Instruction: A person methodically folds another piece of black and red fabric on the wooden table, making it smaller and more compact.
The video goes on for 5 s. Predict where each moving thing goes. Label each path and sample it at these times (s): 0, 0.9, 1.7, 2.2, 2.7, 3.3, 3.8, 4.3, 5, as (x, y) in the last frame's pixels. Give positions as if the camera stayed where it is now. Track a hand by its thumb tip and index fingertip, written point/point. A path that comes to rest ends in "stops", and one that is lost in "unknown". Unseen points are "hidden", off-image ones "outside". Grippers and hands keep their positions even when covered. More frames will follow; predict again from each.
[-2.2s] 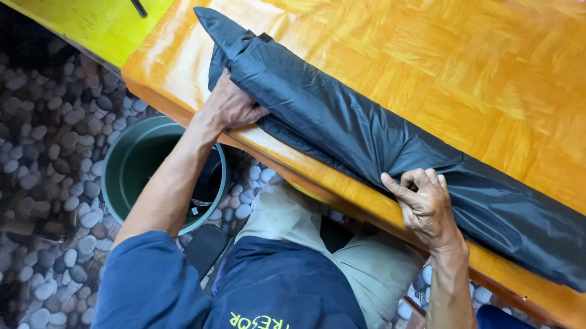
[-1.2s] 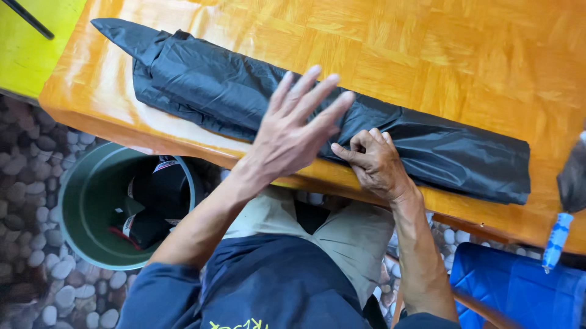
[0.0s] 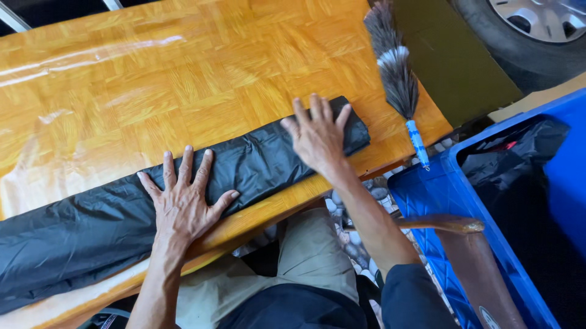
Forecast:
black folded waterproof fabric: (174, 199) (168, 200) (178, 201) (189, 195) (184, 197) (182, 198) (182, 198) (180, 198) (178, 203)
left hand: (237, 199)/(213, 157) (236, 199)/(210, 156) (245, 226)/(221, 165) (235, 217)/(226, 168) (232, 212)/(227, 169) (238, 223)/(224, 170) (243, 228)/(227, 168) (228, 205)/(226, 172) (247, 200)/(233, 175)
right hand: (285, 125)/(298, 106) (327, 92)/(346, 94) (294, 136)/(301, 107) (253, 233)/(251, 213) (253, 234)/(253, 211) (260, 217)/(262, 196) (225, 223)/(246, 194) (292, 180)/(292, 157) (319, 167)/(332, 125)

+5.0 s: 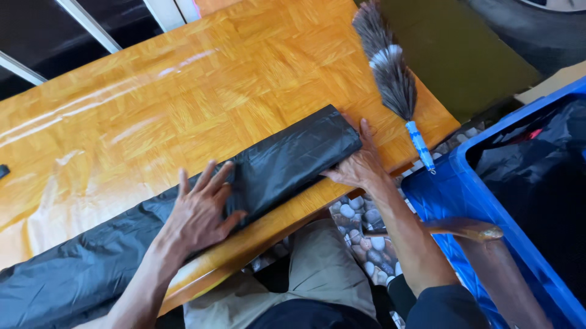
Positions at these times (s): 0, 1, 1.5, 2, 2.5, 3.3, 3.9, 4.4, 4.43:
black folded waterproof fabric: (179, 228) (182, 220) (186, 217) (201, 214) (182, 221) (201, 208) (186, 221) (194, 214) (194, 214)
left hand: (245, 220)/(231, 196) (295, 190)/(299, 168) (231, 203)/(209, 174) (218, 211)/(187, 185) (159, 288)/(147, 283) (175, 239)/(173, 228) (13, 305)/(44, 274) (47, 293)/(32, 306) (47, 294)/(32, 305)
right hand: (318, 180)/(328, 134) (273, 159)/(284, 128) (278, 158)/(287, 128) (198, 195)/(197, 172) (194, 199)/(191, 173) (189, 207)/(187, 177) (190, 228)/(188, 181) (191, 230)/(183, 180) (192, 232)/(182, 181)

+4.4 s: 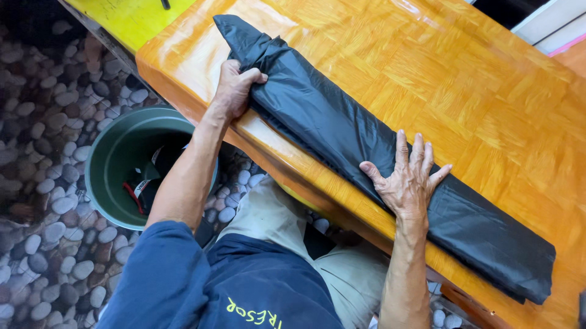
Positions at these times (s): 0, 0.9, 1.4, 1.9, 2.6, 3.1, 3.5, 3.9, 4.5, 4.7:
black folded waterproof fabric: (383, 164) (385, 164) (384, 162) (378, 154) (389, 167) (388, 169) (365, 149) (365, 144) (354, 145) (367, 158)
left hand: (266, 84)/(256, 81) (248, 85)/(232, 52) (384, 136)/(375, 108) (331, 99)/(295, 48) (301, 65)/(248, 39) (363, 128)/(373, 91) (375, 154)/(391, 123) (380, 175)/(401, 138) (382, 175)/(400, 137) (377, 166)/(389, 122)
right hand: (364, 170)/(402, 137) (357, 174)/(392, 137) (357, 174)/(390, 138) (356, 176)/(390, 138) (357, 176)/(391, 138) (358, 174)/(392, 138) (357, 175)/(395, 138) (412, 193)/(452, 163) (459, 215)/(504, 199) (463, 217)/(506, 203)

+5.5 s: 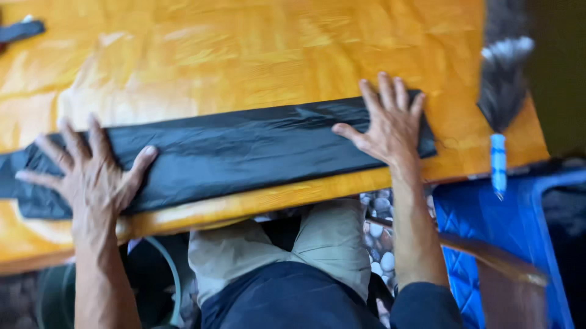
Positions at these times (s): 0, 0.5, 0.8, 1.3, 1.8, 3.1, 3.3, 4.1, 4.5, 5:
black folded waterproof fabric: (215, 157) (223, 158) (198, 170) (197, 171) (207, 167) (152, 172) (154, 172) (148, 177) (137, 175) (142, 176)
left hand: (153, 151)/(90, 122) (344, 163)/(352, 115) (308, 174)/(316, 127) (347, 168)/(359, 122) (348, 163)/(356, 119) (314, 89)/(325, 96) (320, 123)/(328, 99) (261, 54)/(298, 61) (254, 54)/(257, 43) (295, 166)/(295, 127)
right hand: (335, 132)/(364, 84) (335, 138)/(364, 91) (306, 149)/(336, 101) (367, 127)/(407, 91) (402, 186)/(398, 169) (334, 180)/(308, 135) (336, 184)/(305, 139) (291, 144)/(302, 112) (288, 147)/(299, 115) (304, 145)/(314, 108)

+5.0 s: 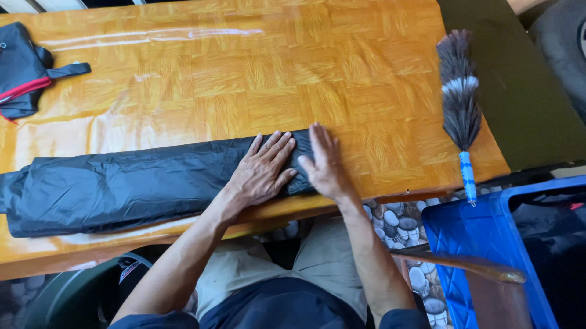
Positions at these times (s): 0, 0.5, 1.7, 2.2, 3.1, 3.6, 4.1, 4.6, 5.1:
black folded waterproof fabric: (165, 183) (163, 185) (157, 187) (158, 188) (227, 167) (214, 168) (199, 174) (205, 174) (210, 176)
left hand: (295, 177)/(296, 146) (295, 177)/(294, 147) (293, 187)/(291, 149) (294, 186)/(292, 147) (353, 176)/(353, 136) (345, 181)/(340, 149) (291, 121)/(301, 112) (309, 139)/(305, 120) (290, 131)/(280, 105)
right hand: (303, 161)/(311, 131) (310, 160)/(309, 138) (324, 165)/(340, 145) (315, 175)/(328, 156) (361, 159)/(387, 149) (357, 166)/(383, 150) (341, 187)/(326, 160) (331, 142)/(331, 126) (304, 147)/(313, 123)

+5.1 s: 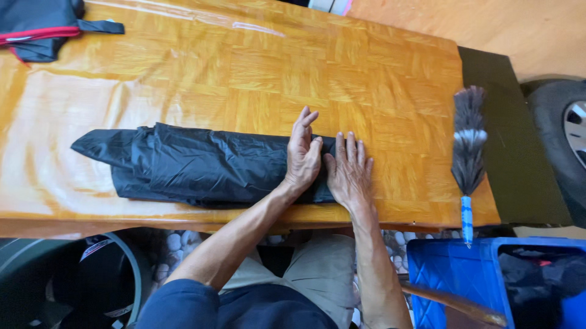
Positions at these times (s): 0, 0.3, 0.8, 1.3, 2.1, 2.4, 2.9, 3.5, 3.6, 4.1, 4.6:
black folded waterproof fabric: (229, 169) (233, 167) (234, 171) (229, 171) (226, 174) (230, 173) (232, 177) (228, 172) (229, 174) (245, 148) (266, 150)
left hand: (319, 144)/(317, 116) (321, 165)/(329, 141) (314, 179)/(318, 154) (323, 185)/(316, 153) (315, 193)/(303, 176) (318, 198)/(317, 164) (322, 208)/(313, 166) (321, 205)/(313, 166) (322, 204)/(313, 165) (316, 192)/(309, 167) (247, 161)/(193, 168)
right hand: (328, 162)/(339, 140) (325, 161)/(338, 142) (354, 153)/(359, 136) (332, 163)/(337, 143) (318, 160)/(317, 138) (318, 163)/(316, 138) (372, 155)/(368, 141) (316, 159)/(315, 140) (308, 153)/(302, 138) (321, 150)/(322, 144) (320, 147)/(325, 146)

